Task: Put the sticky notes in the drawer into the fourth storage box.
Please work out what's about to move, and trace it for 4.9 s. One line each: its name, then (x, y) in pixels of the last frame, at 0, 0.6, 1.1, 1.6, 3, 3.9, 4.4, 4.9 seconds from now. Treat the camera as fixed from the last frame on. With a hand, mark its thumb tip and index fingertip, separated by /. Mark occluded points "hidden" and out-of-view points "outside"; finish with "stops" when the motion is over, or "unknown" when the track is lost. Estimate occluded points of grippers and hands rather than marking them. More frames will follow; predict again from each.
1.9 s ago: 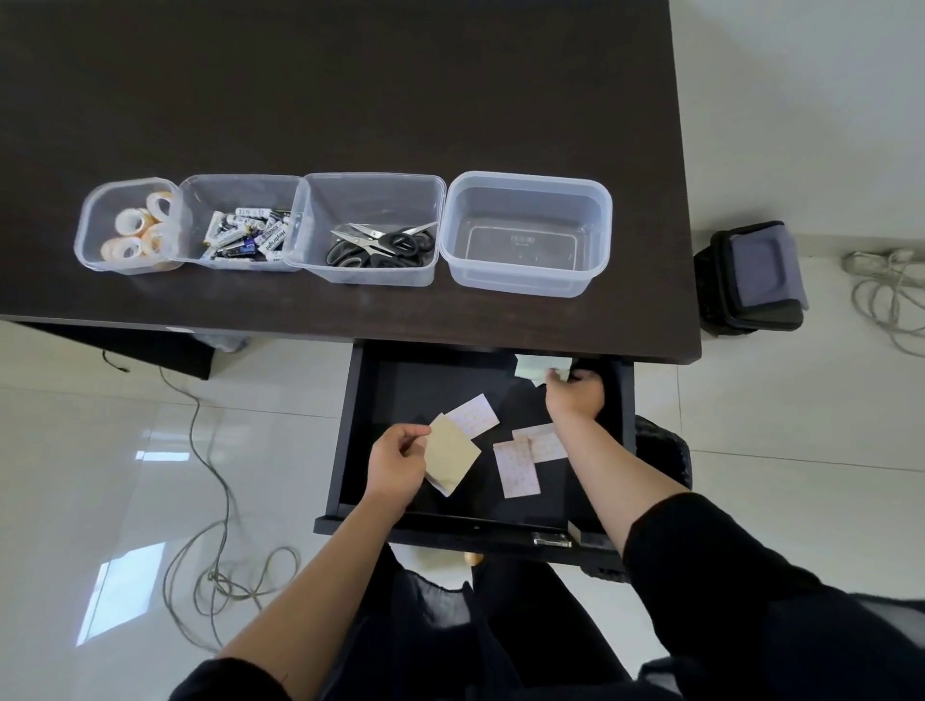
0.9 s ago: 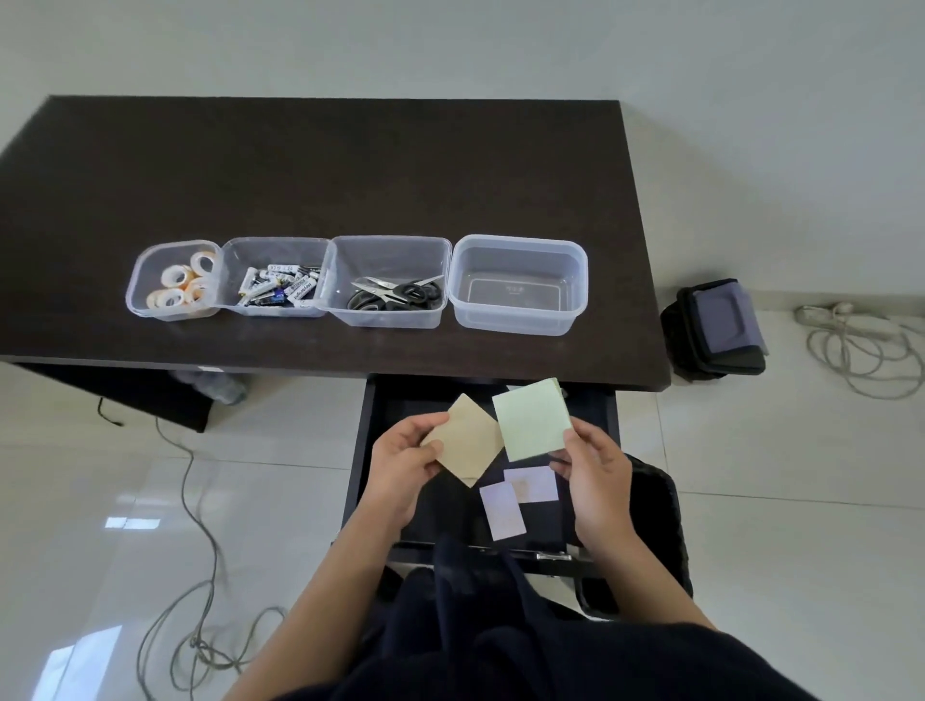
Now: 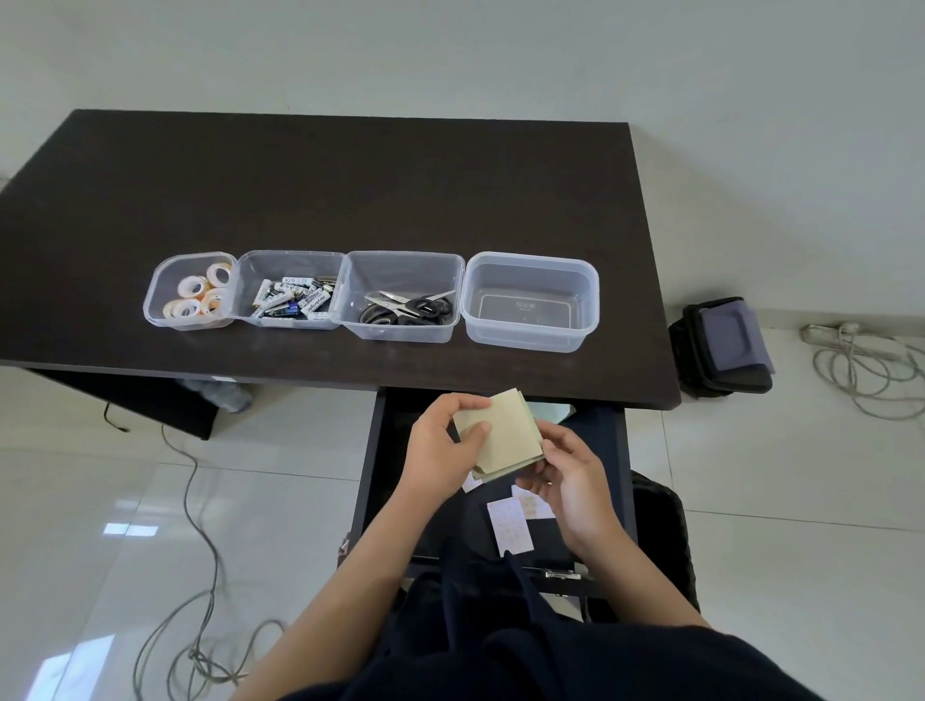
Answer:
yellow sticky note pad: (499, 432) (495, 434) (452, 464) (437, 475) (451, 471) hidden hidden hidden
green sticky note pad: (549, 413) (549, 413) (543, 414) (539, 434) (488, 449) (462, 461) (429, 475) (382, 479)
left hand: (483, 422)/(488, 403) (482, 450)/(483, 414) (442, 484)/(441, 442) (424, 499)/(426, 454) (470, 498)/(455, 435) (449, 479)/(446, 433) (418, 507)/(419, 460) (368, 518)/(376, 465)
right hand: (542, 445)/(524, 425) (516, 447)/(515, 422) (542, 417)/(562, 409) (536, 457)/(546, 445) (495, 459)/(514, 441) (479, 479)/(486, 457) (484, 463)/(484, 458) (483, 484)/(485, 447)

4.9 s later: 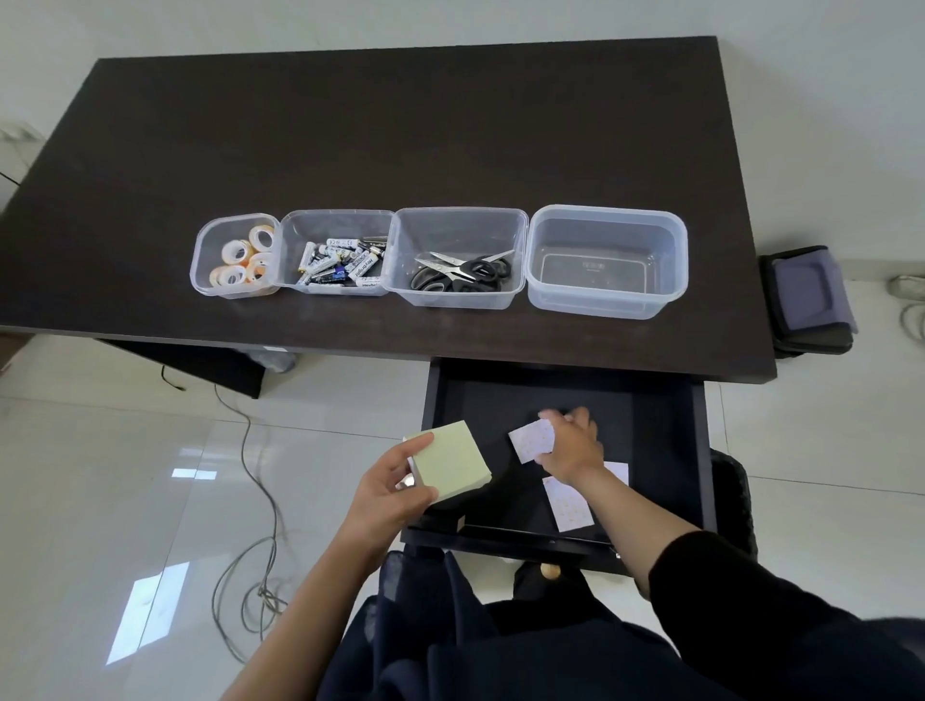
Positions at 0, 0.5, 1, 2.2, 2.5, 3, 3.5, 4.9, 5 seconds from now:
green sticky note pad: (449, 461) (460, 468) (493, 462) (520, 424) (521, 426) (511, 424) (501, 465) hidden hidden
purple sticky note pad: (532, 439) (524, 429) (528, 448) (491, 428) (491, 437) (491, 451) (473, 476) (485, 475) (482, 473)
purple sticky note pad: (616, 473) (616, 473) (616, 473) (616, 473) (616, 473) (616, 473) (597, 479) (510, 453) (508, 452)
left hand: (434, 498)/(438, 443) (449, 503)/(448, 450) (486, 491)/(485, 435) (487, 469)/(467, 394) (483, 465)/(464, 397) (484, 457)/(481, 422) (463, 481)/(464, 449) (487, 468)/(483, 424) (492, 465)/(479, 426)
right hand: (541, 457)/(542, 418) (537, 431)/(543, 419) (546, 431)/(541, 429) (502, 430)/(508, 400) (499, 437)/(504, 411) (517, 437)/(511, 422) (606, 499)/(596, 457) (519, 444)/(518, 433) (516, 443)/(520, 431)

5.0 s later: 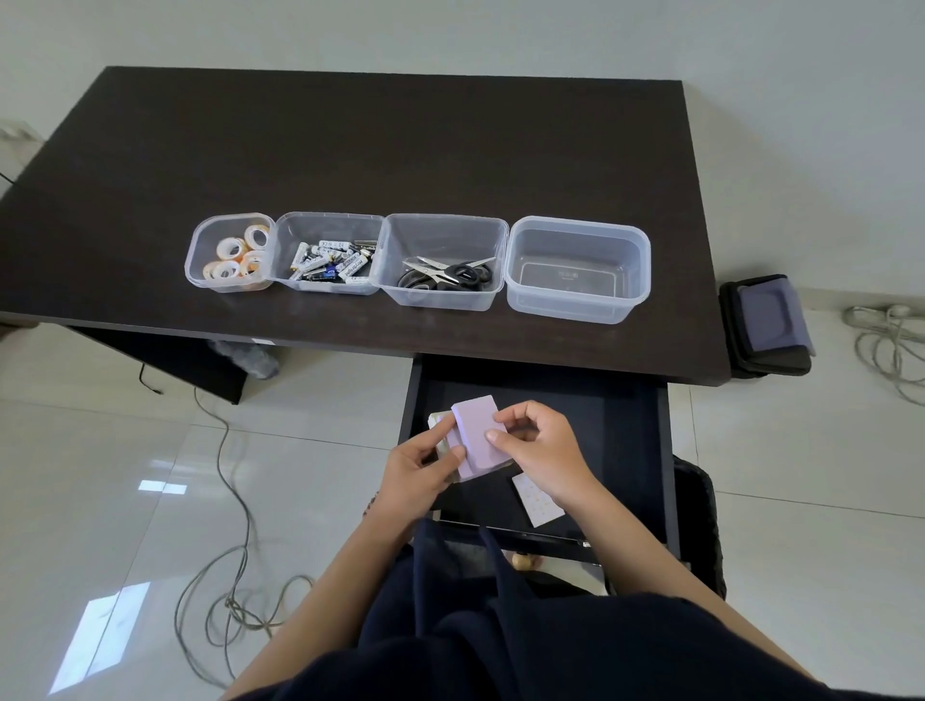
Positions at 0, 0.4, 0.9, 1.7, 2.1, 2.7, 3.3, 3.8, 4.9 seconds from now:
green sticky note pad: hidden hidden (500, 411) (491, 438) (470, 448) (468, 453) hidden hidden hidden
purple sticky note pad: (457, 455) (450, 432) hidden hidden hidden hidden hidden hidden hidden
purple sticky note pad: (481, 432) (479, 426) (473, 420) (463, 437) (449, 443) (449, 446) (475, 436) (470, 424) (478, 403)
pink sticky note pad: (538, 500) (538, 500) (538, 500) (538, 500) (534, 488) (535, 446) (498, 411) (493, 410) (499, 400)
left hand: (467, 451)/(457, 416) (458, 443)/(444, 395) (452, 432)/(446, 388) (460, 457)/(464, 425) (438, 467)/(439, 436) (435, 470)/(437, 438) (465, 446)/(463, 409) (476, 437)/(470, 392) (482, 407)/(471, 366)
right hand: (490, 430)/(495, 420) (484, 428)/(494, 412) (480, 420)/(488, 407) (491, 426)/(484, 422) (520, 505)/(531, 456) (526, 444)/(541, 417) (485, 423)/(497, 405) (493, 424)/(501, 391) (497, 408)/(508, 358)

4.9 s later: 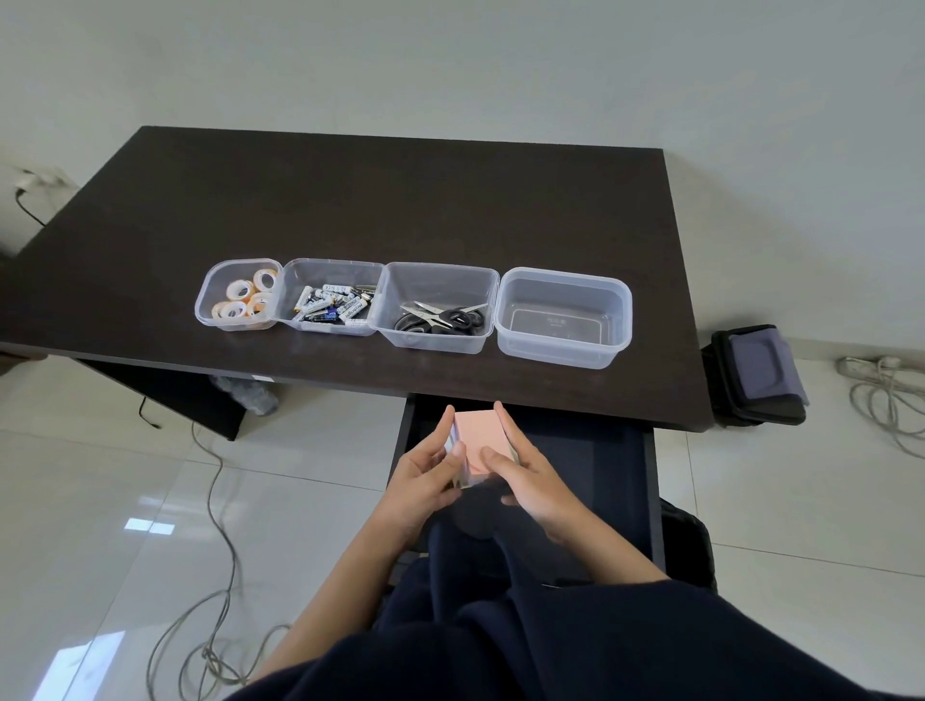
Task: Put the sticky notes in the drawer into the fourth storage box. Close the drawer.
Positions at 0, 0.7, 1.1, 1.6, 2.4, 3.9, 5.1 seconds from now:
green sticky note pad: hidden (564, 402) (594, 301) (548, 303) (547, 310) hidden (545, 321)
pink sticky note pad: (483, 439) (536, 410) (560, 296) (518, 301) stops
left hand: (468, 446)/(459, 406) (512, 416)/(513, 364) (495, 294)/(490, 284) (500, 305)/(494, 293) (500, 301)/(494, 291) (499, 302)/(493, 292) (390, 617)/(364, 582)
right hand: (482, 447)/(495, 400) (530, 404)/(533, 373) (559, 291)/(574, 275) (515, 298)/(532, 290) (518, 310)/(544, 289) (532, 304)/(533, 296) (499, 658)/(530, 637)

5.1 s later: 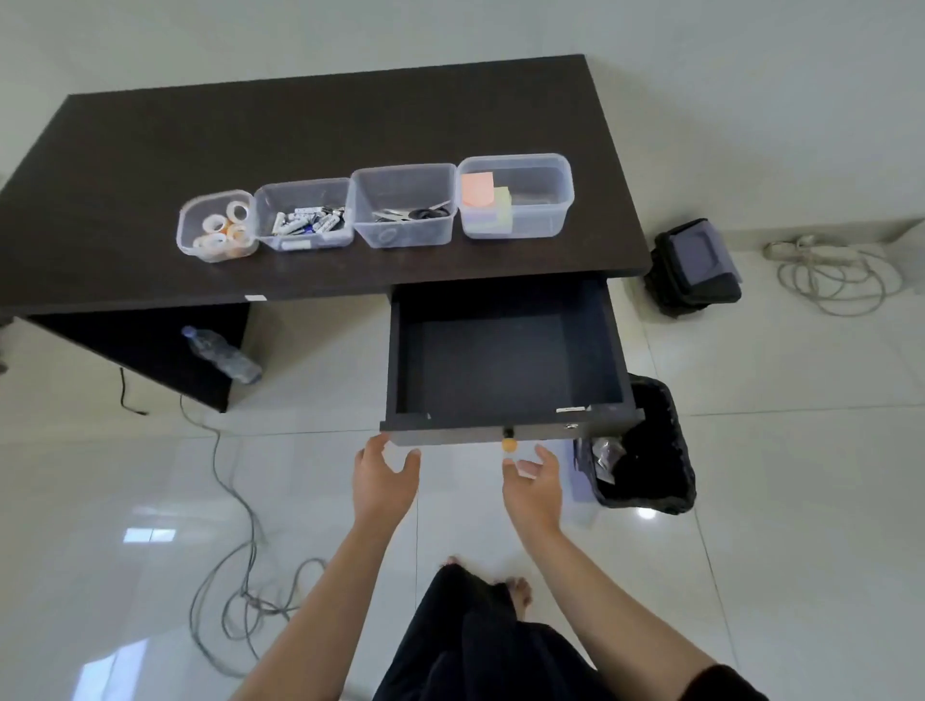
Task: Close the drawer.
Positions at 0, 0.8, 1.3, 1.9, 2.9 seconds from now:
black desk drawer: (506, 361) (508, 359) (510, 325) (504, 317) hidden
left hand: (413, 448)/(386, 433) (390, 417)/(383, 412) (413, 352)/(388, 341) (417, 308)/(372, 281) (414, 317)/(374, 278)
right hand: (507, 463)/(530, 451) (492, 423)/(561, 416) (489, 348)/(556, 348) (485, 323)/(544, 324) (508, 302)/(541, 296)

